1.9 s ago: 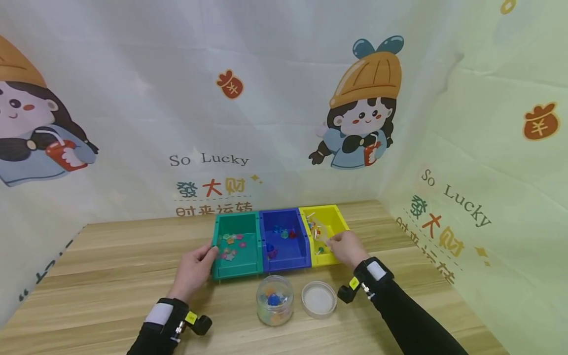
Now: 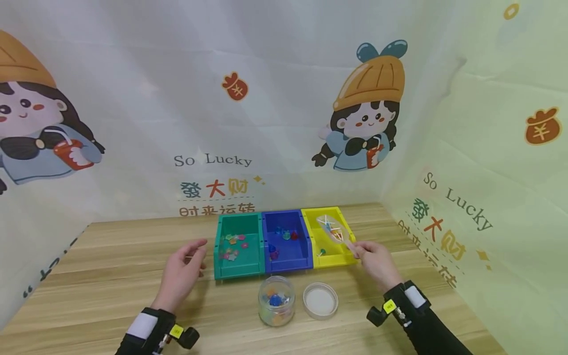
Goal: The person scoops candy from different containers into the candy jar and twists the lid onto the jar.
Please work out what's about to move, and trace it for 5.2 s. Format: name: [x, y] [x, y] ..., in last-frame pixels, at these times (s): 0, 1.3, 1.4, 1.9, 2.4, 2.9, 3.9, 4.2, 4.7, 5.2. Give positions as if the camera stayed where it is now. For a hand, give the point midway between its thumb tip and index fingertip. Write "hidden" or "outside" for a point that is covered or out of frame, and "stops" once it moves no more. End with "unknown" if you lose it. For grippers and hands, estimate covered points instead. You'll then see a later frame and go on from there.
translucent plastic scoop: [335, 231] [356, 219] [355, 220] [342, 225] [329, 235] [319, 252] [313, 282] [311, 282] stops
bunch of small lollipops: [333, 229] [352, 218] [351, 219] [338, 223] [324, 234] [314, 253] [297, 286] [280, 297] stops
left hand: [205, 239] [227, 251] [230, 253] [248, 264] [267, 280] [271, 285] stops
right hand: [342, 242] [366, 230] [366, 230] [359, 235] [347, 243] [342, 256] [334, 272] [333, 272] stops

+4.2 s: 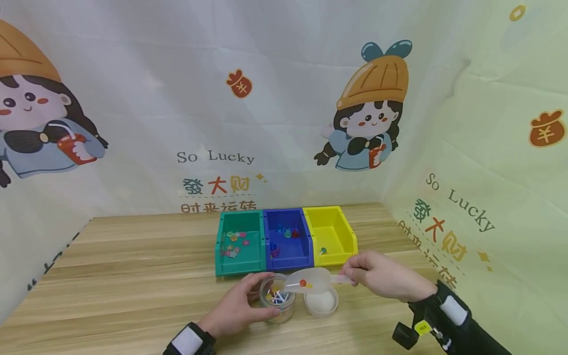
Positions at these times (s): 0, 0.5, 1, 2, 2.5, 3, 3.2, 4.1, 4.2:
translucent plastic scoop: [311, 280] [310, 277] [309, 279] [304, 272] [297, 252] [285, 244] [271, 247] [244, 248] [240, 248]
left hand: [271, 284] [271, 284] [271, 284] [262, 268] [239, 237] [215, 228] [216, 231] [220, 238] [220, 238]
right hand: [334, 271] [330, 268] [330, 269] [327, 264] [322, 251] [307, 242] [293, 241] [261, 238] [256, 238]

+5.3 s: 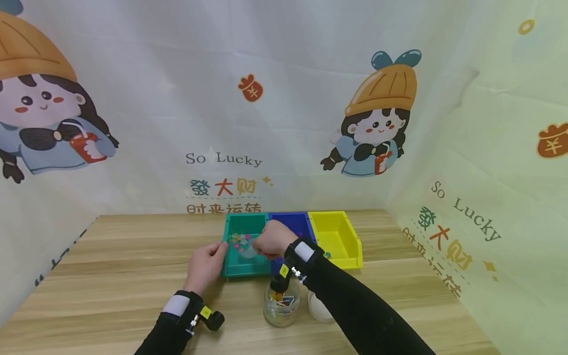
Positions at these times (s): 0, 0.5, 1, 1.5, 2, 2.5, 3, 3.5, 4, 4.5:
translucent plastic scoop: [248, 248] [249, 243] [248, 239] [242, 241] [239, 244] [240, 243] [243, 238] [246, 238] [254, 232] [260, 233]
bunch of pink candies: [240, 243] [240, 241] [240, 240] [238, 242] [236, 241] [236, 240] [235, 235] [236, 233] [245, 229] [253, 231]
right hand: [257, 244] [258, 240] [253, 244] [248, 245] [246, 243] [250, 244] [255, 241] [251, 243] [263, 241] [271, 238]

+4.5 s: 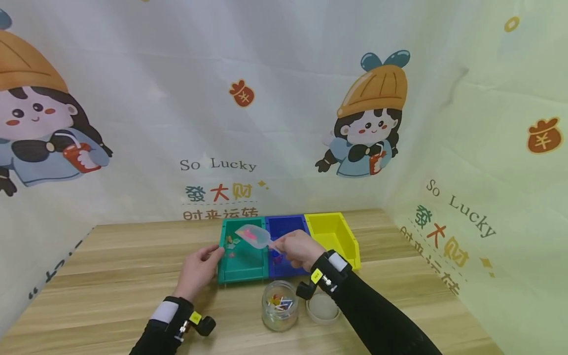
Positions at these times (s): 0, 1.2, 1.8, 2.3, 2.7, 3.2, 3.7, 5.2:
translucent plastic scoop: [257, 237] [286, 229] [298, 234] [308, 250] [313, 265] [312, 282] [307, 286] [308, 288]
bunch of pink candies: [249, 236] [279, 228] [289, 232] [299, 247] [305, 265] [303, 285] [275, 300] [275, 300]
left hand: [220, 242] [232, 241] [250, 259] [263, 279] [273, 287] stops
right hand: [267, 242] [298, 235] [313, 237] [325, 252] [331, 262] [327, 272] [322, 272] [323, 275]

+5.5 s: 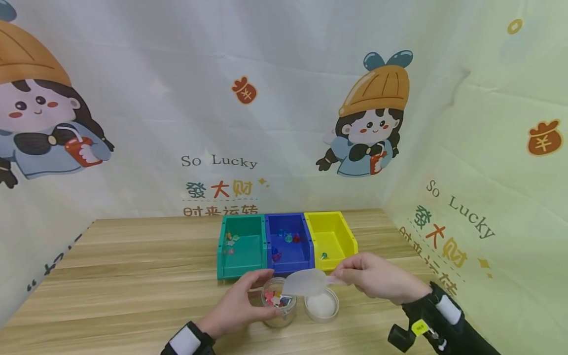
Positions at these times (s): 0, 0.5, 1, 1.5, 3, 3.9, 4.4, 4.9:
translucent plastic scoop: [308, 282] [308, 257] [313, 237] [307, 243] [292, 239] [290, 240] [288, 239] [279, 242]
bunch of red, blue and green candies: [289, 238] [289, 238] [289, 238] [289, 238] [289, 238] [283, 236] [281, 236] [276, 240]
left hand: [272, 281] [257, 253] [228, 228] [219, 237] stops
right hand: [322, 270] [324, 252] [325, 237] [317, 239] [292, 233] [285, 237] [288, 243] [279, 245]

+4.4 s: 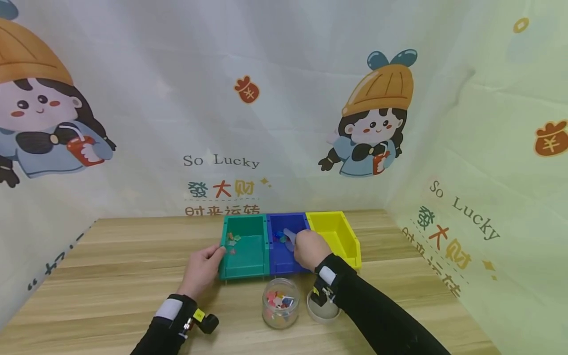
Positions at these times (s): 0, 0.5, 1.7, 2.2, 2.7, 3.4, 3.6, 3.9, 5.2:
translucent plastic scoop: [290, 240] [281, 242] [284, 238] [284, 237] [287, 237] [295, 239] [297, 240] [301, 237] [325, 238]
bunch of red, blue and green candies: [283, 237] [278, 241] [280, 232] [281, 231] [284, 231] [291, 236] [295, 237] [298, 233] [318, 233]
left hand: [223, 240] [223, 240] [223, 239] [222, 240] [223, 241] [223, 240] [223, 240] [220, 241] [243, 251]
right hand: [290, 243] [281, 245] [283, 248] [283, 248] [286, 250] [298, 250] [301, 249] [307, 247] [334, 246]

